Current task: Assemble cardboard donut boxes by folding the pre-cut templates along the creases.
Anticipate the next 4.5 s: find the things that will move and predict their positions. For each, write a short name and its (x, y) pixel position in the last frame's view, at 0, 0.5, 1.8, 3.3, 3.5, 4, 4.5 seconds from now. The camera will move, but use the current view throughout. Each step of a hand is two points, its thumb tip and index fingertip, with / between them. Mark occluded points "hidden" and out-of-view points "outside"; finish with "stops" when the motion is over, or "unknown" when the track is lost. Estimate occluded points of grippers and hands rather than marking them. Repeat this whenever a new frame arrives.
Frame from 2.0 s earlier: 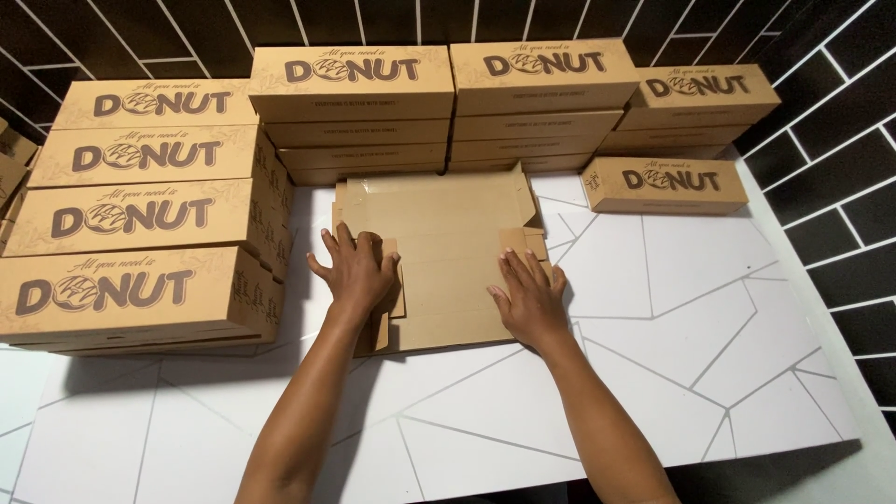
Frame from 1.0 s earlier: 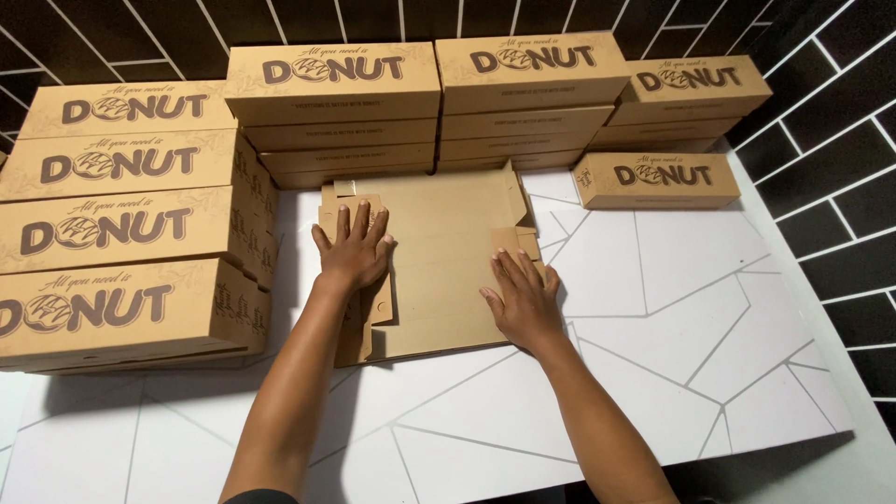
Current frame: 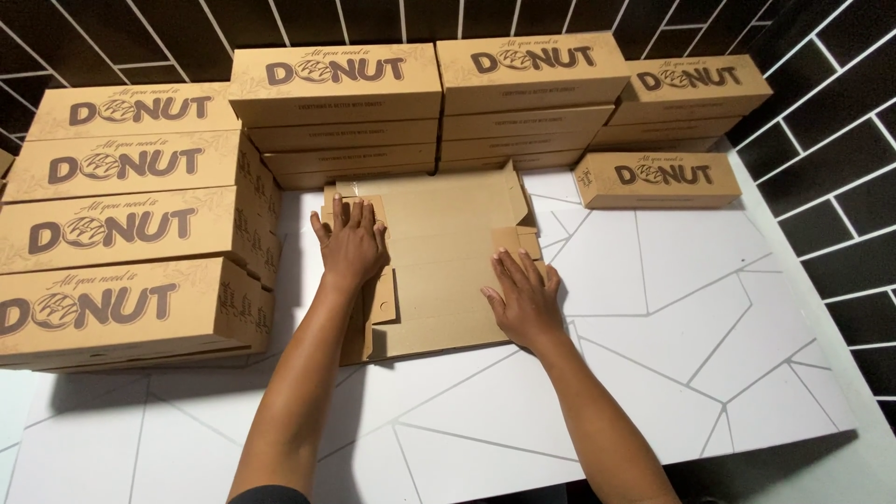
left hand: (378, 225)/(368, 208) (375, 224)/(371, 218) (373, 208)/(372, 192) (373, 215)/(370, 198) (372, 217)/(372, 199) (371, 250)/(376, 234) (377, 294)/(387, 280)

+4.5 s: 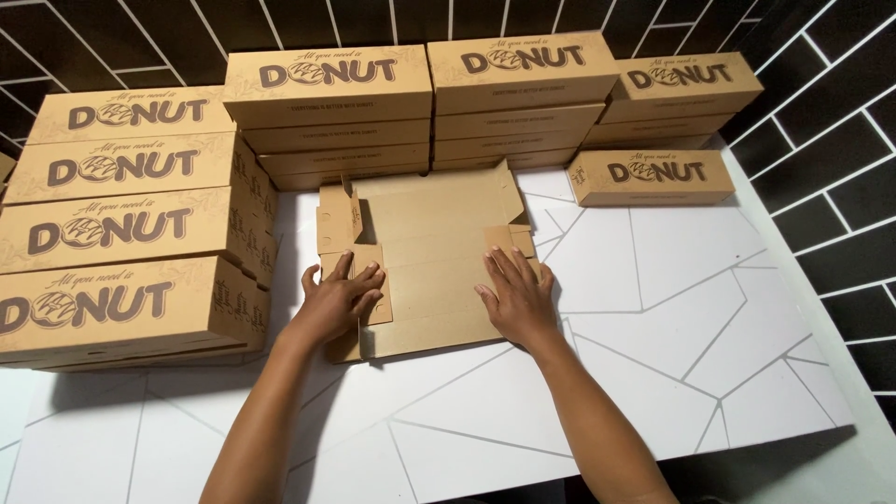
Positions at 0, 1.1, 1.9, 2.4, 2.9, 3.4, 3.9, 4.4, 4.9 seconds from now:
flat brown cardboard donut box template: (427, 262) (427, 258) (423, 253) (423, 251) (424, 249) (424, 235) (428, 230) stops
left hand: (375, 293)/(385, 279) (388, 325)/(379, 293) (420, 349)/(415, 305) (381, 351)/(373, 322) (351, 346)/(339, 329) (363, 302)/(369, 283) (413, 316)/(418, 305) (419, 310)/(420, 297) (412, 304)/(414, 289)
right hand: (479, 286)/(486, 260) (476, 282)/(485, 256) (469, 286)/(476, 268) (511, 287)/(516, 287) (525, 329)/(529, 295) (511, 279)/(511, 260) (452, 312)/(446, 299) (464, 301)/(461, 291) (467, 294)/(462, 284)

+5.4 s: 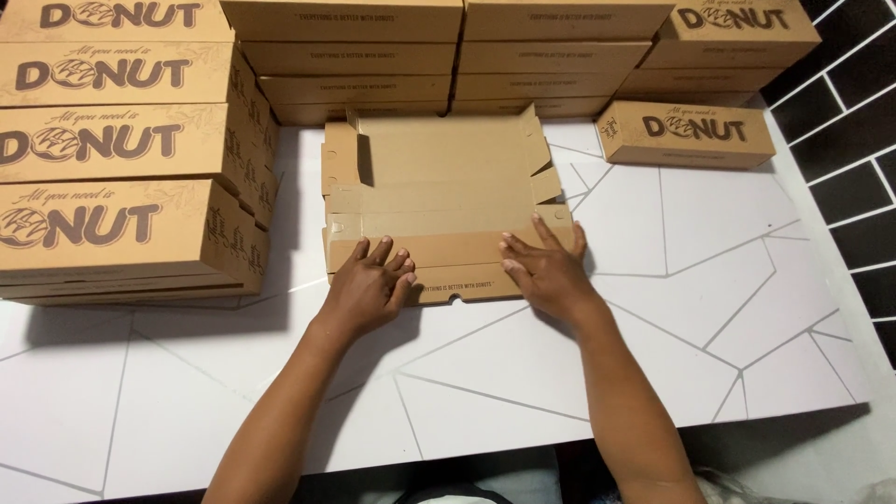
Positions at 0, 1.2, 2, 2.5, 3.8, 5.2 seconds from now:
left hand: (413, 275)/(416, 265) (441, 274)/(444, 260) (425, 272)/(428, 264) (360, 289)/(355, 261) (357, 227)/(344, 234) (407, 277)/(409, 263)
right hand: (504, 262)/(500, 251) (476, 269)/(464, 259) (507, 257)/(497, 249) (556, 272)/(564, 264) (533, 221)/(544, 215) (495, 263)/(495, 261)

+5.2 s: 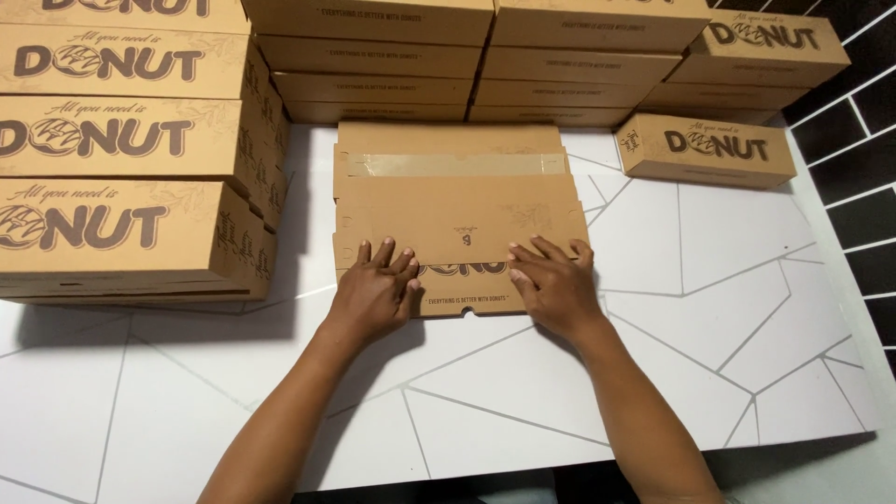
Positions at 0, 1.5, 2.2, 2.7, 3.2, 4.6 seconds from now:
left hand: (419, 280)/(421, 266) (420, 274)/(424, 261) (392, 267)/(396, 253) (375, 261)/(326, 230) (345, 264)/(326, 218) (454, 337)/(441, 297)
right hand: (511, 270)/(510, 268) (508, 275)/(499, 268) (533, 269)/(522, 259) (577, 246)/(589, 230) (591, 249)/(606, 233) (603, 315)/(584, 289)

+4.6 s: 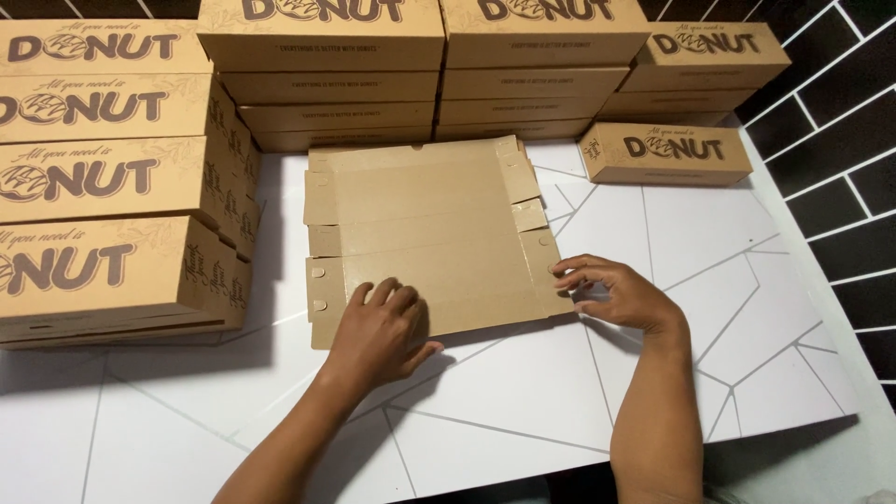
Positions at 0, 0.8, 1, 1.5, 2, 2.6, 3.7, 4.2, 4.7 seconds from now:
left hand: (435, 345)/(420, 308) (503, 288)/(495, 269) (500, 278)/(504, 257) (513, 274)/(535, 242) (520, 273)/(525, 263) (529, 272)/(531, 263) (534, 272)/(524, 263) (530, 266)/(550, 254) (526, 266)/(546, 244)
right hand: (577, 313)/(557, 289) (549, 277)/(542, 234) (563, 315)/(559, 264) (550, 281)/(562, 264) (577, 274)/(579, 264) (563, 264)/(566, 249) (553, 296)/(555, 259) (545, 290)/(543, 286) (543, 291)/(543, 287)

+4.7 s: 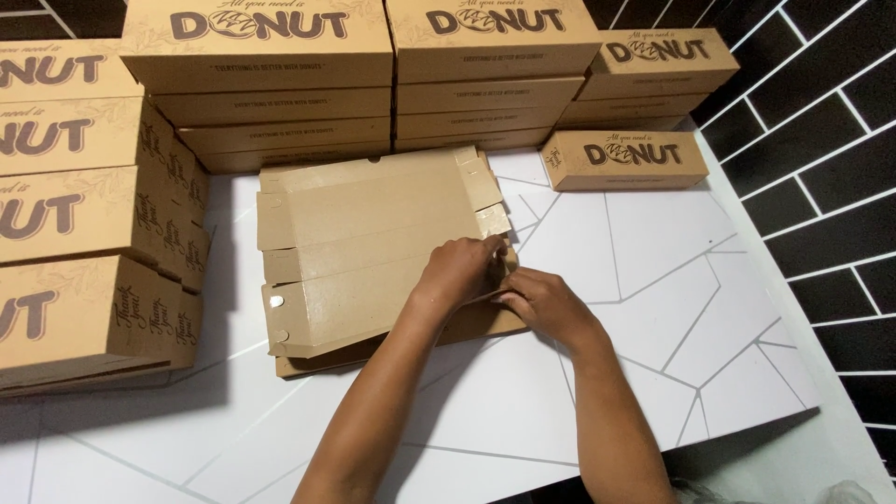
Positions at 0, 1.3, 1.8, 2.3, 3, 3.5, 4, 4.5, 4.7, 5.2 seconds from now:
left hand: (482, 271)/(500, 248) (292, 330)/(297, 319) (300, 311)/(301, 296) (304, 302)/(304, 288) (298, 317)/(271, 269) (297, 301)/(290, 276) (300, 295)/(294, 280) (306, 298)/(298, 285) stops
right hand: (499, 296)/(499, 292) (485, 308)/(496, 293) (393, 328)/(389, 302) (338, 322)/(349, 317) (338, 318)/(329, 298) (338, 316)/(324, 291) (338, 314)/(318, 290) stops

